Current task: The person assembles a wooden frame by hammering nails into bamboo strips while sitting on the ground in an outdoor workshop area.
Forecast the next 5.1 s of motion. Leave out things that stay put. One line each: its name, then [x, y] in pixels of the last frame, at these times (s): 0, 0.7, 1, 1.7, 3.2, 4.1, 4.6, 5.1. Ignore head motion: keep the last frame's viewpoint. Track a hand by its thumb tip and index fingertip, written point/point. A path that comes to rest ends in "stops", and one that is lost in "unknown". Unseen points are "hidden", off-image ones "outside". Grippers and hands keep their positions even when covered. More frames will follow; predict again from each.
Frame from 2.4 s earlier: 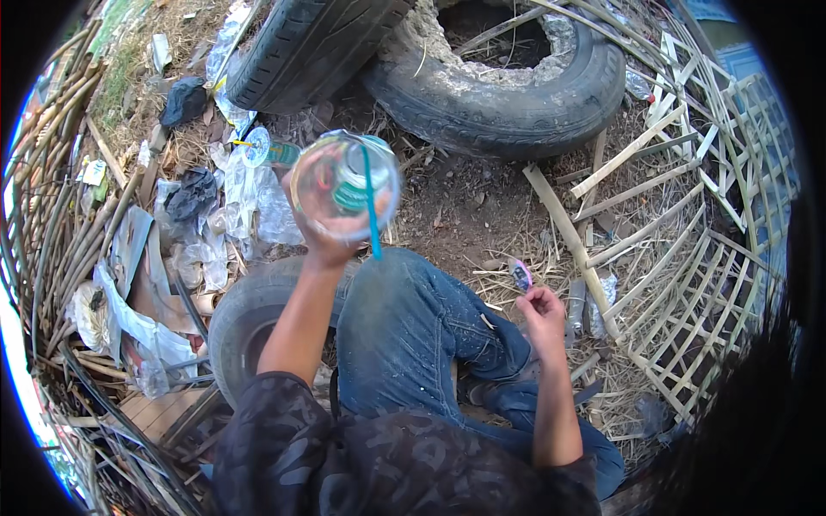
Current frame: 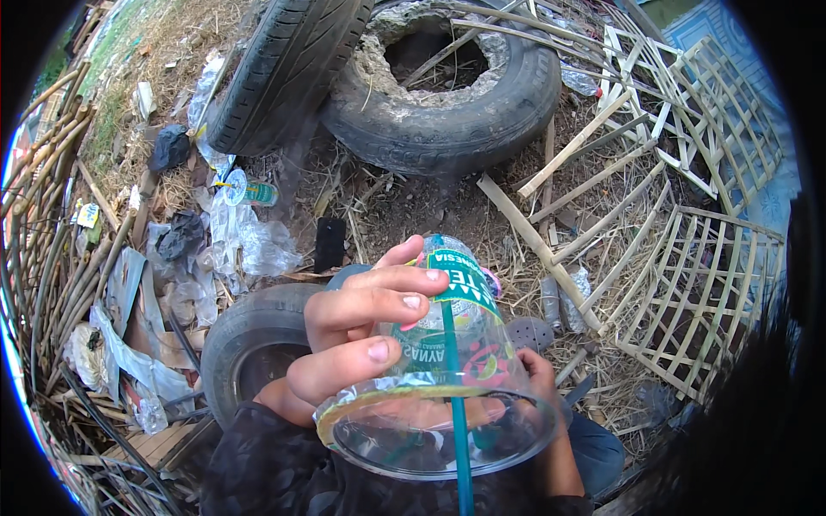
clear plastic cup with green straw: [441, 361] [275, 189] [267, 195] [261, 193] [356, 217] stops
unfinished bamboo strip frame: [594, 206] [594, 206] [594, 206] [594, 206] [570, 231] [567, 231] [567, 235] [570, 228]
left hand: [471, 393]/[399, 344] [308, 200]/[254, 179] [287, 190]/[251, 192] [275, 206]/[274, 216] [557, 318]/[583, 298] [566, 309]/[573, 300] [570, 310]/[573, 303] [572, 311]/[569, 303]

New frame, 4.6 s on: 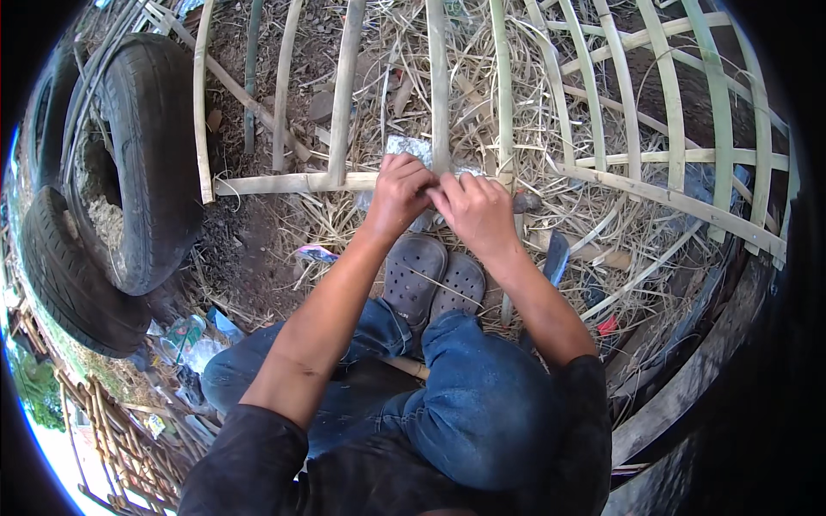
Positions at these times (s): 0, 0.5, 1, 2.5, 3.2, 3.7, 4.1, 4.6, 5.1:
hammer: [521, 214] [514, 227] [514, 224] [482, 235] [486, 225] [492, 224] [495, 221] [630, 283] [687, 341]
unfinished bamboo strip frame: [342, 119] [341, 105] [340, 119] [342, 126] [342, 125] [342, 125] [342, 124] [359, 109] [372, 96]
left hand: [439, 190]/[431, 182] [444, 188]/[424, 188] [446, 187]/[423, 188] [440, 187]/[432, 182] [437, 185]/[432, 182] [441, 185]/[438, 180] [443, 186]/[435, 180] [457, 178]/[445, 174] [463, 175]/[454, 167]
right hand: [438, 194]/[449, 184] [502, 264]/[523, 252] [501, 272]/[513, 265] [489, 277]/[506, 263] [491, 274]/[508, 259] [494, 272]/[510, 258] [498, 268]/[514, 253] [601, 334]/[614, 328] [635, 374]/[641, 376]

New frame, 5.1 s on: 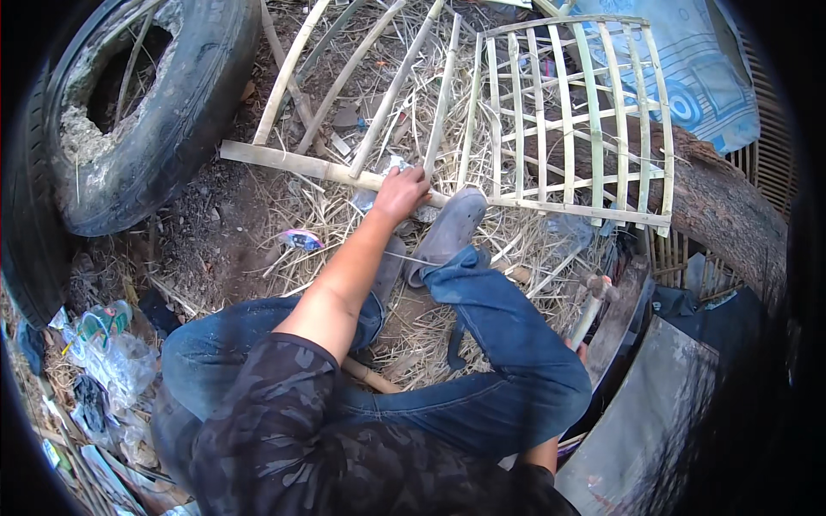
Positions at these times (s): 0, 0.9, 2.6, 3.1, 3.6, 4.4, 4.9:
hammer: [590, 310] [475, 218] [452, 216] [456, 219] [452, 213] stops
unfinished bamboo strip frame: [377, 126] [366, 138] [362, 140] [361, 140] [360, 142] stops
right hand: [558, 339]/[562, 342] [480, 254]/[486, 247] [463, 248]/[469, 245] stops

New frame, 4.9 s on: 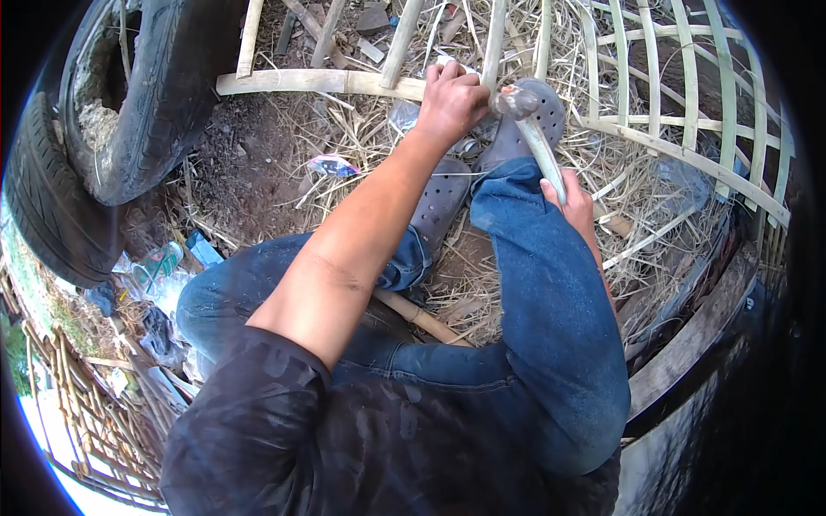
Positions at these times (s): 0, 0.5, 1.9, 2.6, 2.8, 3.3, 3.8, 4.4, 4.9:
hammer: [532, 132] [531, 137] [532, 133] [537, 135] [545, 139] [537, 134] [540, 143] [548, 137] [538, 140]
left hand: [485, 108]/[481, 101] [484, 109]/[481, 101] [486, 110]/[484, 102] [487, 107]/[485, 100] [489, 108]/[486, 100] [488, 108]/[486, 100] [490, 109]/[488, 99] [494, 118]/[495, 91] [468, 135]/[511, 86]

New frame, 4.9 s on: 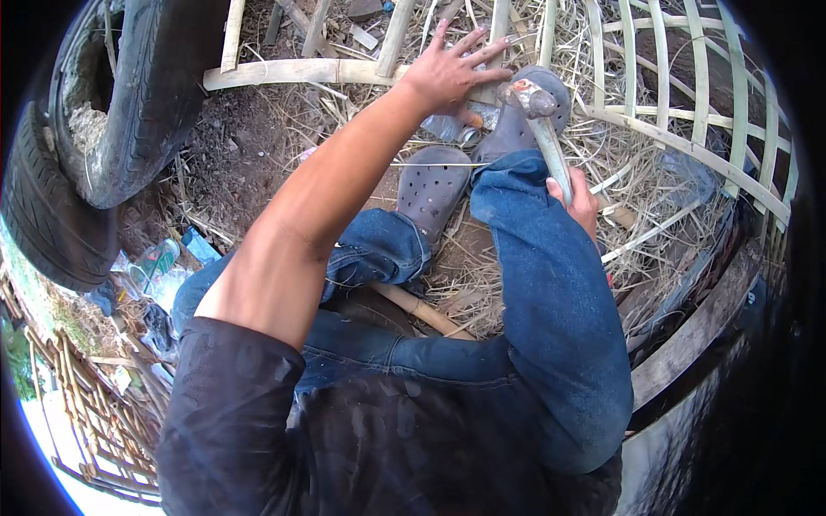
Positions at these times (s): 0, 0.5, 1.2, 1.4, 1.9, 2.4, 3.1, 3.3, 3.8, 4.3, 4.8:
hammer: [542, 129] [548, 127] [548, 129] [553, 131] [541, 127] [635, 193] [525, 151] [515, 146] [528, 178] [509, 145] [515, 161]
unfinished bamboo strip frame: [394, 43] [394, 43] [394, 50] [395, 50] [394, 52] [408, 40] [382, 50] stops
left hand: [469, 123]/[513, 72] [447, 114]/[513, 74] [446, 102]/[507, 76] [468, 98]/[509, 74] [462, 98]/[509, 74] [446, 102]/[507, 73] [434, 106]/[503, 76] stops
right hand: [551, 178]/[560, 170] [552, 175]/[562, 169] [553, 178]/[564, 172] [553, 177]/[563, 171] [547, 175]/[557, 167] [636, 234]/[647, 218] [519, 194]/[531, 181] [518, 190]/[530, 176] [521, 201]/[536, 184] [513, 188]/[529, 173] [514, 195]/[530, 179]

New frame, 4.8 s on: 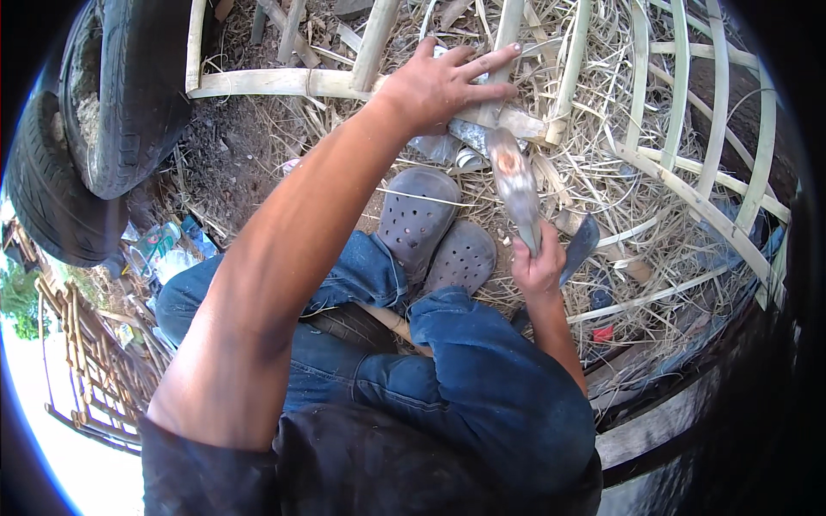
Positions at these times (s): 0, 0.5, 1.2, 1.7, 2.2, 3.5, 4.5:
hammer: [519, 196] [518, 204] [518, 198] [557, 208] [562, 196] [574, 125] [518, 195]
left hand: [437, 119]/[516, 89] [437, 119]/[515, 90] [438, 119]/[519, 90] [437, 118]/[518, 92] [438, 106]/[507, 99] [421, 156]/[421, 93] [441, 126]/[499, 90]
right hand: [510, 236]/[533, 219] [509, 237]/[531, 221] [515, 238]/[537, 217] [525, 248]/[543, 227] [541, 246]/[545, 236] [522, 157]/[537, 160] [507, 240]/[530, 225]

